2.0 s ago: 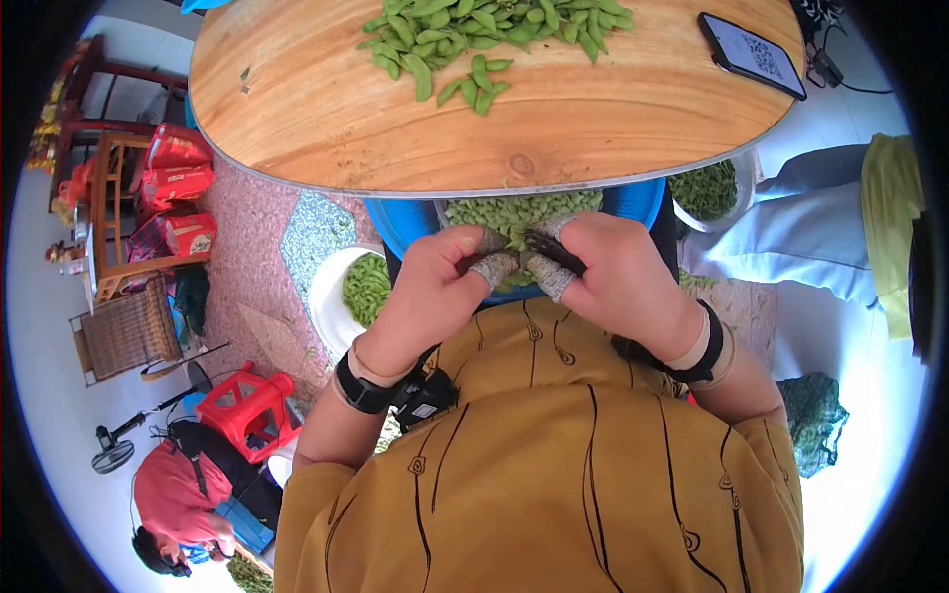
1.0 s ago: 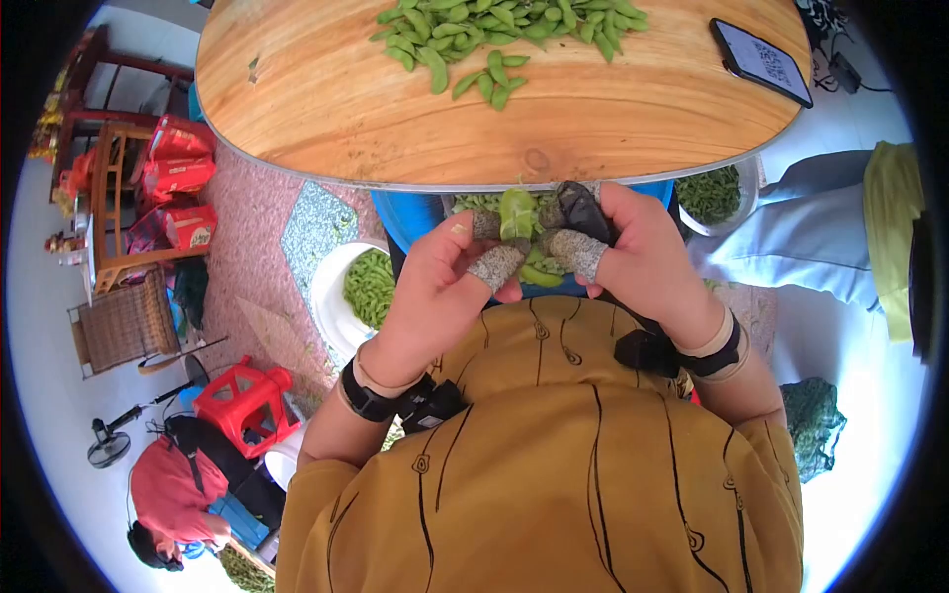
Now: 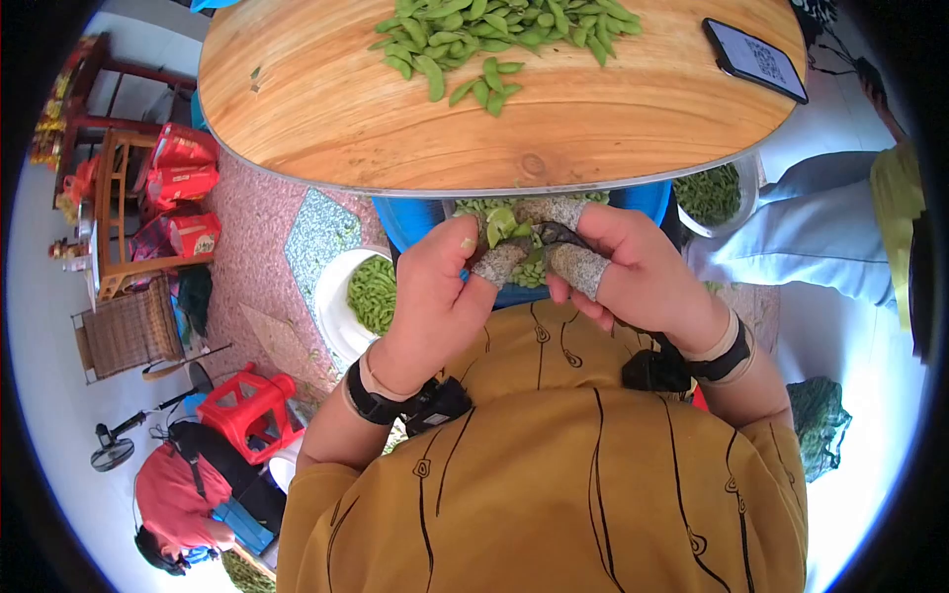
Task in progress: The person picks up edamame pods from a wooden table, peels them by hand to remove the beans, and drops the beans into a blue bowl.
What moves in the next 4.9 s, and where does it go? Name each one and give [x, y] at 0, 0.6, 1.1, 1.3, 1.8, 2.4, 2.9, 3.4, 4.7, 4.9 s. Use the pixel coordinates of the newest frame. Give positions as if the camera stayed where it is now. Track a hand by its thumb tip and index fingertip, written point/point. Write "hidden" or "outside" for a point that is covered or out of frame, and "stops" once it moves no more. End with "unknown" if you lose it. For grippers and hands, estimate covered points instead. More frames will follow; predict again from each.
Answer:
green edamame pod: [501, 225] [482, 227] [502, 243] [501, 241] hidden hidden hidden hidden hidden hidden
green edamame pod: [520, 283] [516, 290] [522, 308] [526, 297] [520, 265] [512, 218] [508, 218] [518, 229] [520, 283] [516, 287]
left hand: [494, 255]/[504, 232] [485, 248]/[513, 241] [510, 263]/[528, 261] [505, 274]/[515, 268] [487, 262]/[473, 228] [494, 257]/[517, 225] [498, 252]/[502, 225] [489, 261]/[492, 242] [494, 314]/[521, 317] [485, 312]/[507, 322]
right hand: [564, 262]/[526, 240] [558, 280]/[540, 240] [541, 280]/[541, 253] [548, 266]/[556, 247] [563, 265]/[574, 242] [567, 277]/[541, 249] [563, 248]/[522, 229] [562, 265]/[525, 252] [537, 298]/[542, 270] [533, 305]/[548, 278]

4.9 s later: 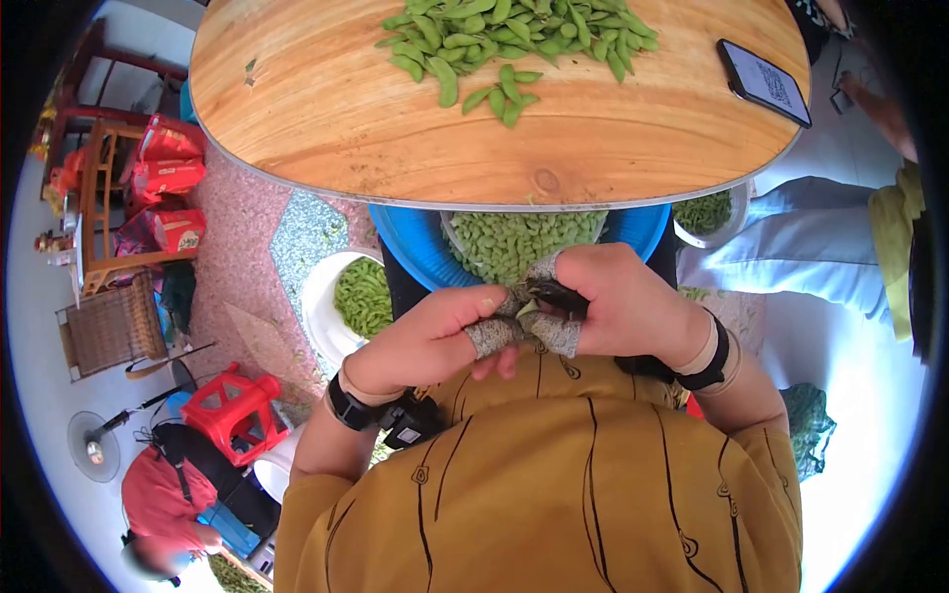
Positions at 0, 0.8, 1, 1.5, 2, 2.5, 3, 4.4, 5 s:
green edamame pod: [509, 85] [503, 82] [506, 107] [513, 186] [541, 218] [535, 255] [533, 247] [518, 279] hidden
left hand: [494, 332]/[516, 343] [404, 299]/[402, 277] [458, 256]/[477, 230] [497, 220]/[514, 190] [489, 244]/[526, 224] [503, 283]/[503, 268] [510, 270]/[514, 257] [505, 305]/[503, 326] [386, 295]/[382, 279]
right hand: [544, 326]/[559, 298] [524, 100]/[530, 70] [548, 116]/[560, 88] [566, 246]/[563, 197] [578, 265]/[550, 223] [575, 278]/[536, 260] [571, 276]/[542, 265] [542, 305]/[541, 294] [547, 105]/[547, 85]

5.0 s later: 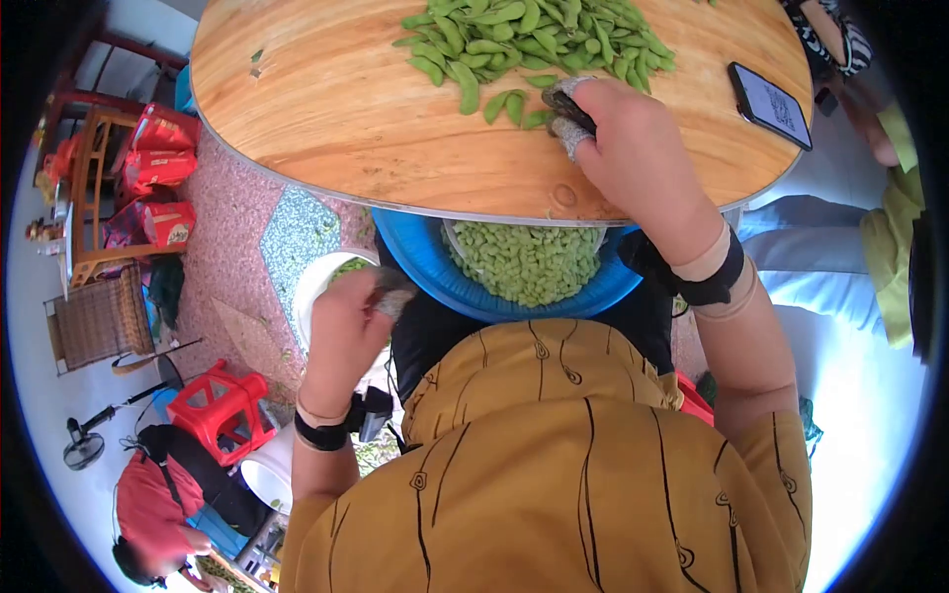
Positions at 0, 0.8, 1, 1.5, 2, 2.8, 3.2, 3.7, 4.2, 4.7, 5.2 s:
green edamame pod: [540, 119] [511, 211] [552, 242] hidden hidden [536, 241] [547, 251] [546, 257] [555, 280] [545, 281] [536, 296]
left hand: [392, 302]/[388, 286] [506, 249]/[527, 224] [532, 264]/[548, 250] [545, 267]/[564, 299] [538, 269]/[557, 270] [514, 277]/[542, 258] [520, 275]/[546, 270] [513, 290]/[546, 273] [536, 295]/[550, 297] [527, 294]/[558, 302] [517, 275]/[550, 297]
right hand: [570, 119]/[571, 99] [591, 258]/[586, 234] [598, 249]/[591, 236] [586, 268]/[584, 234] [587, 254]/[582, 244] [601, 301]/[579, 276] [594, 288]/[562, 272] [602, 301]/[562, 282] [596, 318]/[564, 298] [582, 298]/[562, 258] [559, 294]/[552, 278]

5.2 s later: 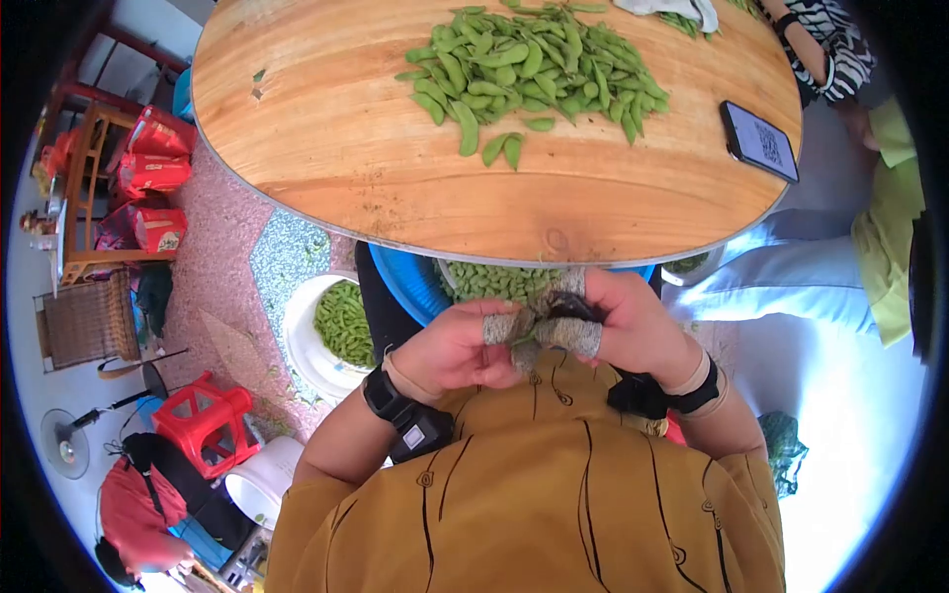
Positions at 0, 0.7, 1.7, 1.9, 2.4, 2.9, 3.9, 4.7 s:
green edamame pod: [513, 151] [516, 143] hidden hidden [545, 275] [547, 293] hidden hidden
green edamame pod: [538, 123] [538, 123] [538, 123] [538, 123] [538, 123] [538, 123] [544, 181] [543, 271]
left hand: [510, 313]/[540, 334] [353, 327]/[336, 330] [535, 305]/[543, 291] [544, 310]/[562, 328] [529, 305]/[543, 290] [523, 297]/[547, 303] [444, 325]/[444, 307] [518, 309]/[545, 302]
right hand: [550, 333]/[543, 317] [533, 158]/[550, 139] [585, 296]/[571, 277] [581, 320]/[570, 292] [593, 322]/[565, 289] [583, 323]/[562, 284] [566, 181]/[578, 155] [586, 326]/[566, 283]

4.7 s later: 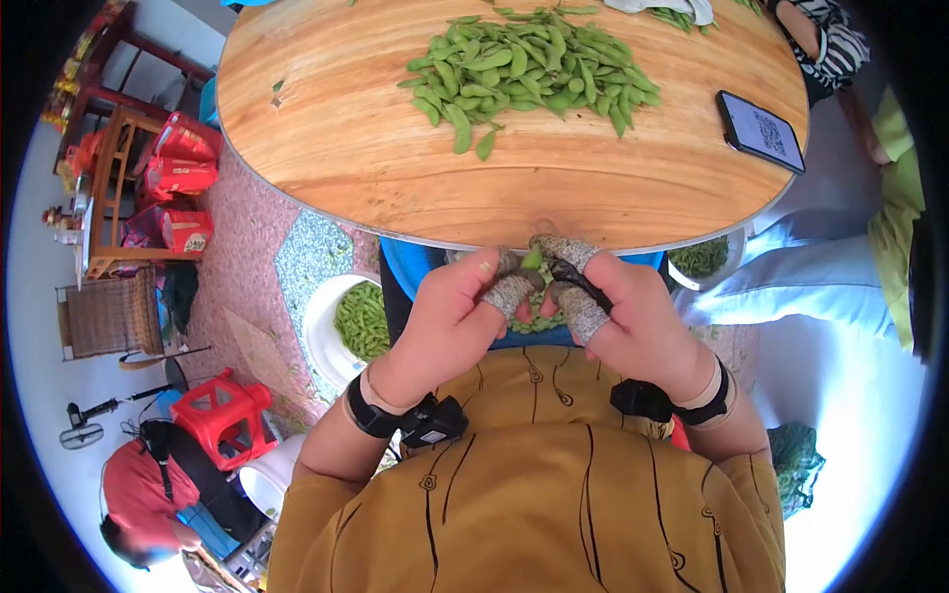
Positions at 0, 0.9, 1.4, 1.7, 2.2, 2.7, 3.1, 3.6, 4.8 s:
green edamame pod: [532, 259] [526, 285] hidden hidden hidden hidden hidden hidden hidden
green edamame pod: [486, 144] [486, 144] [486, 144] [484, 147] [499, 194] [515, 246] [523, 243] [528, 250] [530, 306]
left hand: [504, 293]/[530, 287] [494, 278]/[531, 290] [446, 287]/[461, 296] [357, 335]/[344, 330] [456, 254]/[478, 262] [487, 285]/[507, 279] [494, 281]/[514, 267] [499, 283]/[517, 272] [503, 294]/[528, 303]
right hand: [570, 310]/[549, 267] [554, 317]/[525, 277] [547, 270]/[541, 225] [493, 173]/[505, 154] [529, 275]/[522, 234] [559, 298]/[525, 243] [580, 299]/[535, 259] [571, 288]/[536, 247] [549, 307]/[545, 301]

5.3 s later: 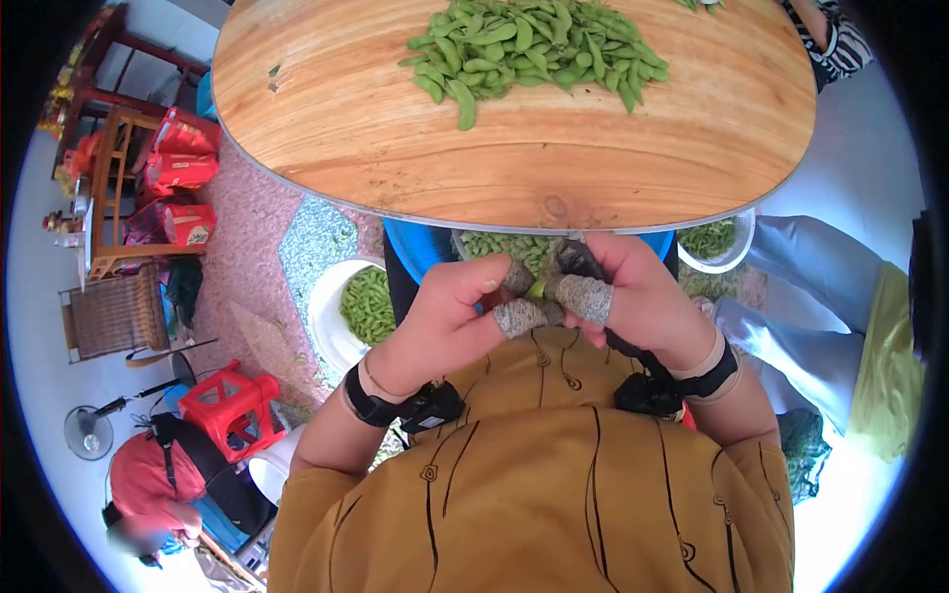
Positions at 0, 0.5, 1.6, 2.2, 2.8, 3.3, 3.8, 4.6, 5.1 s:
large green edamame pod: [464, 105] [464, 105] [468, 107] [467, 127] [580, 189] [566, 194] [572, 228] [586, 295] [563, 218]
left hand: [538, 306]/[538, 296] [518, 280]/[534, 286] [456, 139]/[444, 124] [463, 154]/[445, 146] [543, 205]/[556, 186] [548, 222]/[564, 211] [541, 259]/[558, 245] [553, 287]/[594, 290] [539, 254]/[560, 252]
right hand: [559, 287]/[547, 281] [550, 310]/[555, 292] [705, 280]/[716, 275] [640, 294]/[644, 263] [604, 244]/[605, 216] [623, 257]/[599, 215] [624, 281]/[588, 220] [647, 288]/[584, 275] [611, 273]/[572, 239]

